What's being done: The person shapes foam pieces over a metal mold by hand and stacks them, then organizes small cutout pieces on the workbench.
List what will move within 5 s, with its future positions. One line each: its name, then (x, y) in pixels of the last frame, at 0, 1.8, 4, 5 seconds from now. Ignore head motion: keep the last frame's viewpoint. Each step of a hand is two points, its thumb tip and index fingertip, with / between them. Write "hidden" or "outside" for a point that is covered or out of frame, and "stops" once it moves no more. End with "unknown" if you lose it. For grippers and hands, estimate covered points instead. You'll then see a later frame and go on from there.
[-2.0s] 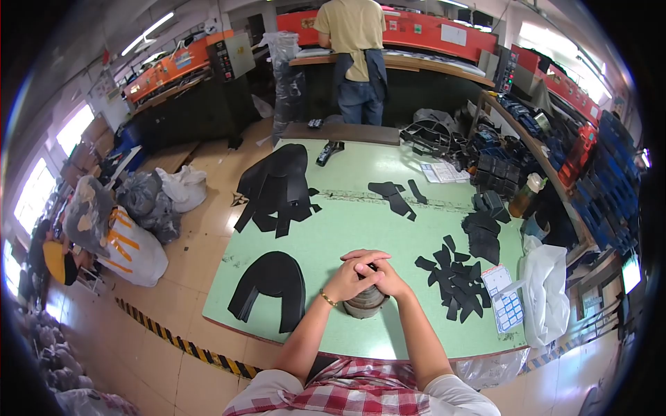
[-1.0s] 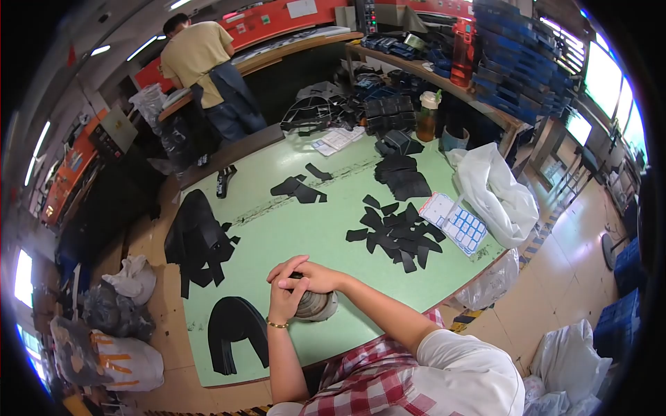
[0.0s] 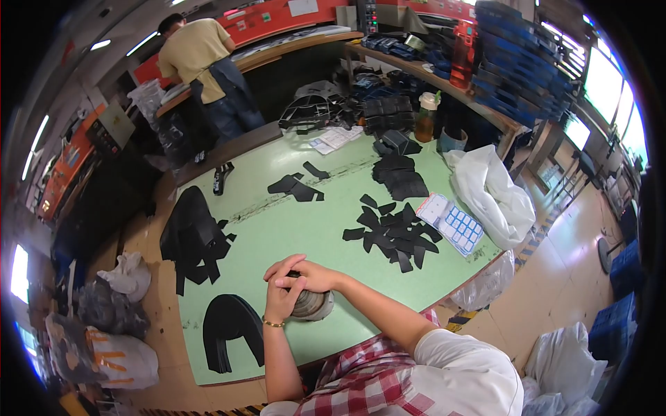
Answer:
right hand: (278, 282)/(269, 279) (274, 273)/(268, 272) (280, 275)/(278, 276) (277, 267)/(291, 264)

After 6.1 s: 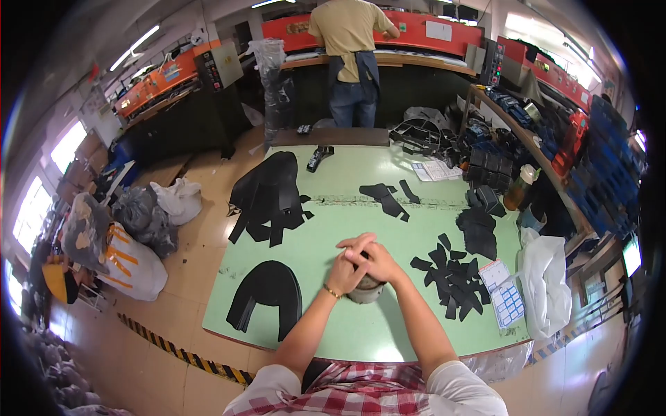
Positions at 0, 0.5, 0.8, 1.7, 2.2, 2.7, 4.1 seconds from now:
round grey metal mold: (364, 283) (365, 287) (366, 289) (365, 289) (352, 285) (349, 285) (367, 298)

